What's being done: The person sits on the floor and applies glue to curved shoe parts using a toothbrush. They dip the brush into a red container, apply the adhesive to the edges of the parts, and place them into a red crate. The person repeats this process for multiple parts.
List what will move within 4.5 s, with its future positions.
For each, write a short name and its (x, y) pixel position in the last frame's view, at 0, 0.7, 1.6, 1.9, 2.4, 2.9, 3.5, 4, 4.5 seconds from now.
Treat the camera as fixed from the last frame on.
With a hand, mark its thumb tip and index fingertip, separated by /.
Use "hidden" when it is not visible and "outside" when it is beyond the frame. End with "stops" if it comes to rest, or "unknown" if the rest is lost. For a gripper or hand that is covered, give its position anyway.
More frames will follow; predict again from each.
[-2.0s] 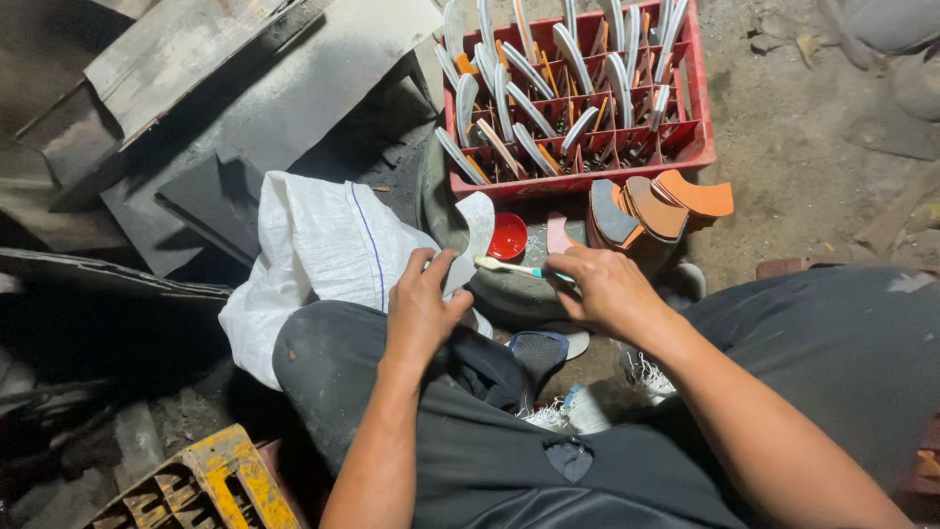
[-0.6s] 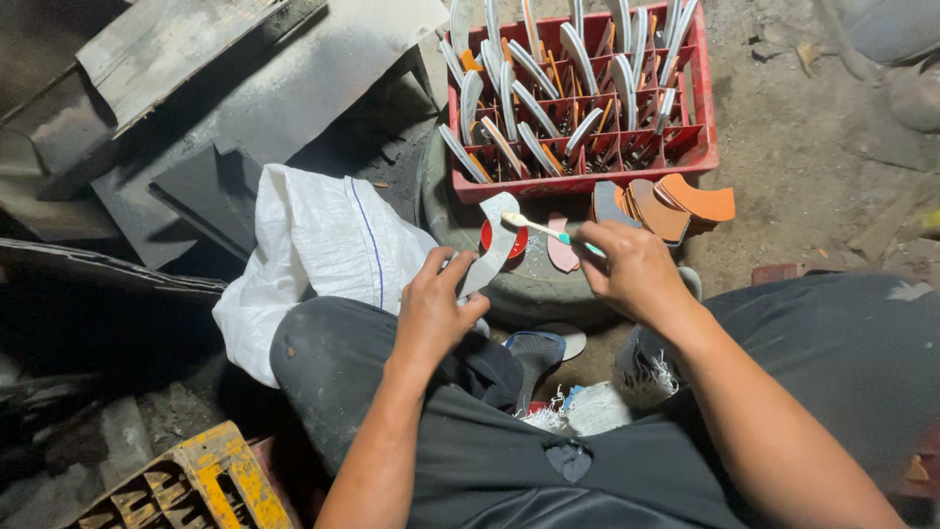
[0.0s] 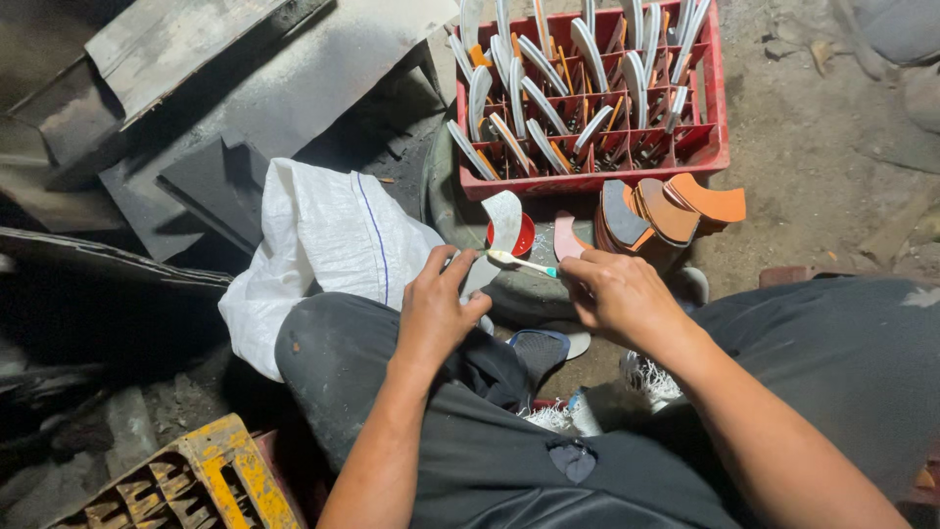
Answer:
white and green toothbrush: (539, 267) (560, 263) (583, 229) (628, 209) (776, 150) (859, 128) (912, 110) (725, 143) (725, 133)
grey curved shoe part: (501, 240) (504, 242) (644, 228) (739, 222) outside outside outside outside outside
left hand: (477, 292)/(473, 251) (480, 292)/(476, 252) (500, 307)/(507, 263) (511, 302)/(517, 262) (525, 270)/(535, 225) (653, 158)/(673, 123) (632, 122)/(645, 101) (681, 224)/(673, 181) (672, 179)/(670, 152)
right hand: (575, 295)/(567, 275) (596, 293)/(590, 274) (616, 250)/(614, 230) (653, 228)/(652, 211) (802, 177)/(800, 163) (881, 151)/(876, 137) (886, 146)/(894, 133) (698, 199)/(703, 166) (700, 191)/(706, 157)

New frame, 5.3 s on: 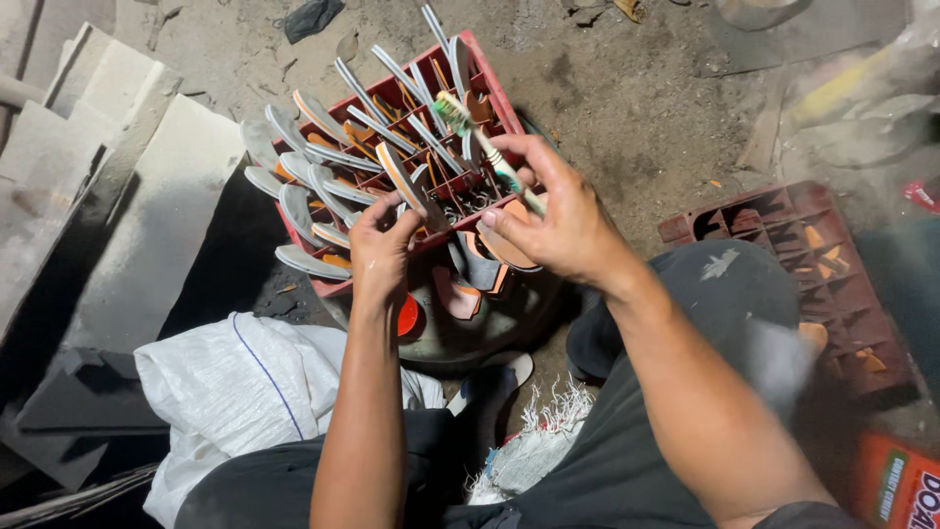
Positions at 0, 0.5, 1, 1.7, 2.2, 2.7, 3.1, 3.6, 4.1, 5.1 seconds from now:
white and green toothbrush: (492, 154) (492, 155) (497, 157) (514, 148) (522, 147) (500, 168) (496, 170) (479, 198) (414, 286) (388, 336)
grey curved shoe part: (413, 191) (422, 195) (420, 210) stops
pink curved shoe part: (455, 295) (455, 295) (455, 295) (455, 295) (455, 295) (455, 295) (472, 298) (471, 298) (428, 386) (353, 371)
left hand: (421, 211)/(416, 191) (444, 211)/(440, 193) (444, 303)/(428, 284) (472, 248)/(466, 215) (438, 227)/(440, 211) (468, 298)/(447, 300) (469, 292)/(468, 303) (481, 310)/(468, 327) (406, 419)/(413, 418) (263, 451)/(275, 429)
right hand: (487, 213)/(494, 145) (492, 211)/(495, 139) (492, 217)/(496, 145) (507, 209)/(514, 136) (515, 203)/(524, 126) (499, 222)/(505, 150) (503, 226)/(506, 155) (489, 251)/(487, 185) (446, 297)/(443, 278) (400, 343)/(396, 326)

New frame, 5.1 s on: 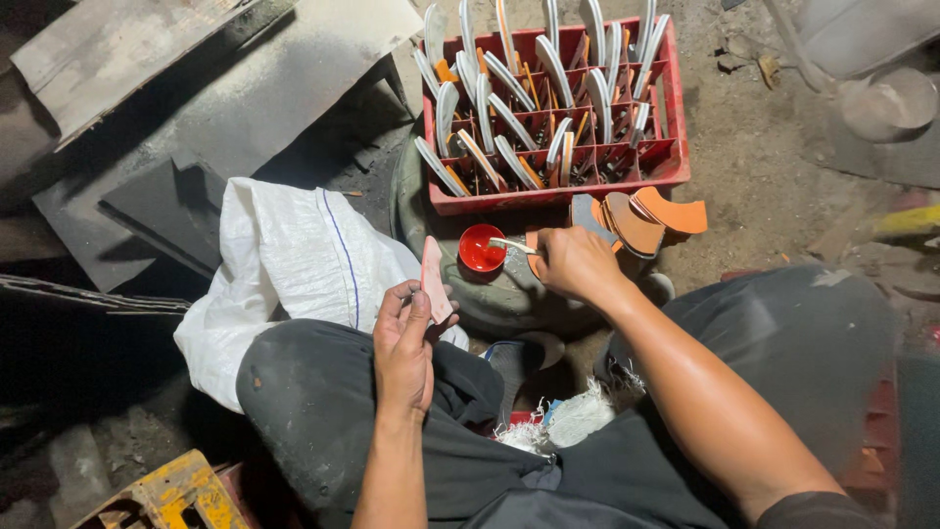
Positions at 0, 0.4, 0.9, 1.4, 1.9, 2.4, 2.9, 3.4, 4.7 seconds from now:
white and green toothbrush: (529, 250) (558, 289) (548, 263) (524, 271) (518, 284) (548, 248) (548, 247) (538, 261) (519, 265)
pink curved shoe part: (435, 281) (455, 289) (475, 283) (471, 280) (465, 279) (461, 273) (455, 271) (464, 273) (468, 289)
left hand: (420, 296)/(425, 284) (437, 300)/(441, 281) (441, 295)/(471, 282) (441, 298)/(469, 275) (429, 294)/(465, 277) (422, 291)/(461, 276) (417, 289)/(457, 273) (423, 288)/(465, 274) (490, 319)/(483, 267)
right hand: (540, 259)/(537, 245) (574, 293)/(570, 285) (573, 284)/(565, 269) (548, 289)/(546, 274) (551, 298)/(539, 281) (566, 268)/(564, 257) (569, 269)/(564, 260) (561, 277)/(554, 264) (523, 306)/(506, 311)

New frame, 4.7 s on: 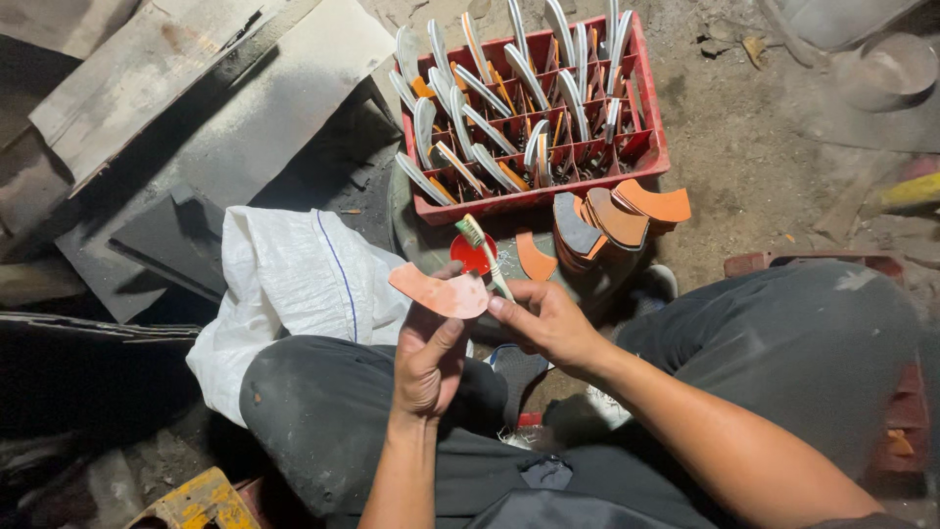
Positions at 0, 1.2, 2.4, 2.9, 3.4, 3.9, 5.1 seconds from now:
white and green toothbrush: (492, 266) (491, 254) (520, 272) (510, 285) (514, 266) stops
pink curved shoe part: (439, 292) (418, 273) (449, 288) (456, 283) (469, 291) (467, 288) (466, 280)
left hand: (460, 319)/(455, 270) (421, 303)/(399, 281) (447, 319)/(436, 298) (454, 317)/(440, 292) (461, 320)/(450, 291) (460, 317)/(450, 291) (467, 312)/(452, 286)
right hand: (497, 306)/(484, 312) (505, 264)/(497, 244) (553, 285)/(550, 273) (549, 291)/(540, 276) (547, 279)/(539, 263) (538, 280)/(535, 266) (547, 281)/(541, 267)

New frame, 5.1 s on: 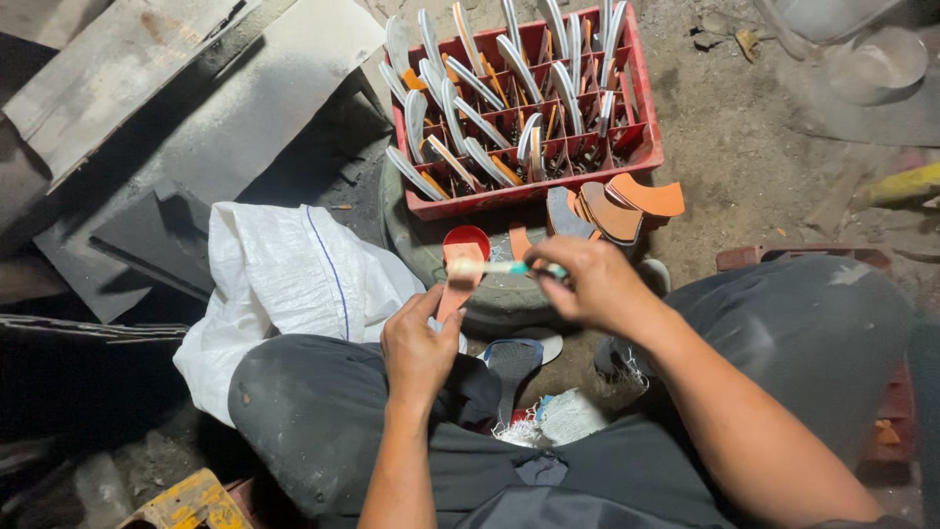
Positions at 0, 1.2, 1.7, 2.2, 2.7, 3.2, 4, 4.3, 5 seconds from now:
white and green toothbrush: (508, 267) (739, 108) (771, 81) (760, 86) (739, 96) (707, 104) (487, 240) stops
pink curved shoe part: (460, 278) (556, 174) (574, 162) (590, 152) (562, 153) stops
orange curved shoe part: (520, 244) (520, 244) (520, 244) (520, 244) (523, 239) (530, 262) (431, 273) (416, 270) (408, 270)
left hand: (461, 310)/(446, 284) (521, 187)/(536, 167) (583, 126)/(576, 122) (600, 139)/(592, 124) (569, 229)/(540, 222) (560, 263)/(543, 257) (391, 278)/(408, 264) (377, 275)/(391, 259) (375, 285)/(380, 270)
right hand: (542, 278)/(535, 264) (758, 137)/(764, 125) (789, 110)/(793, 99) (778, 112)/(784, 99) (756, 121)/(763, 110) (729, 132)/(731, 118) (513, 247)/(509, 235) (506, 249)/(501, 236) (501, 246)/(494, 238)

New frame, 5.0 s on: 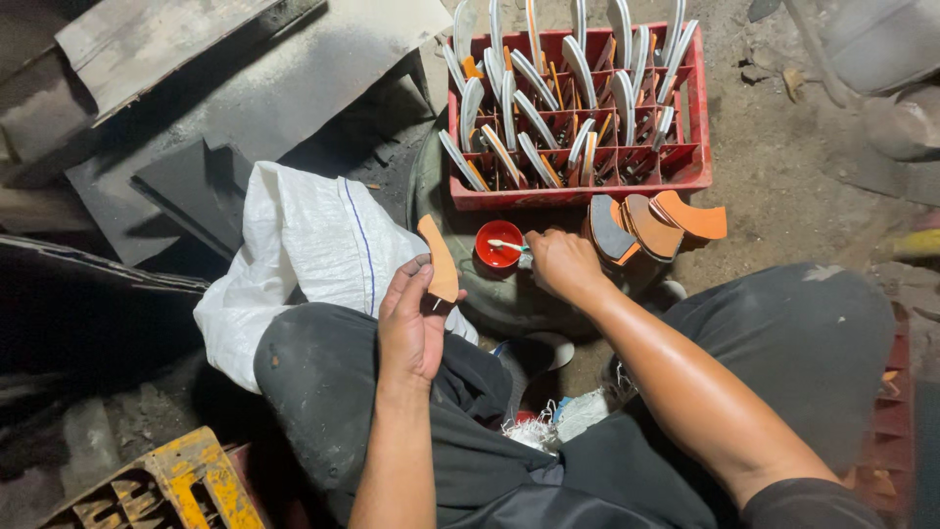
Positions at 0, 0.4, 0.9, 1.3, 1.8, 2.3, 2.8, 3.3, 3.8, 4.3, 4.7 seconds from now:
white and green toothbrush: (524, 248) (552, 258) (565, 265) (576, 235) (562, 265) (571, 243) (545, 290) (554, 281) (570, 242) (538, 256) (579, 230)
orange curved shoe part: (441, 260) (440, 260) (472, 267) (490, 270) (490, 272) (500, 280) (478, 264) (489, 269) (501, 279) (483, 263) (516, 280)
left hand: (424, 270)/(429, 257) (422, 267)/(428, 257) (449, 267)/(462, 257) (465, 266)/(483, 260) (465, 267)/(484, 266) (473, 269)/(493, 270) (448, 261)/(466, 260) (461, 262)/(481, 263) (474, 268)/(494, 268) (488, 279)/(482, 234) (488, 276)/(507, 259)
right hand: (540, 250)/(534, 241) (567, 263)/(571, 258) (600, 279)/(593, 264) (613, 255)/(603, 237) (609, 278)/(593, 259) (607, 259)/(598, 245) (593, 308)/(578, 286) (600, 294)/(584, 275) (603, 256)/(595, 243) (543, 289)/(530, 291) (576, 271)/(570, 282)

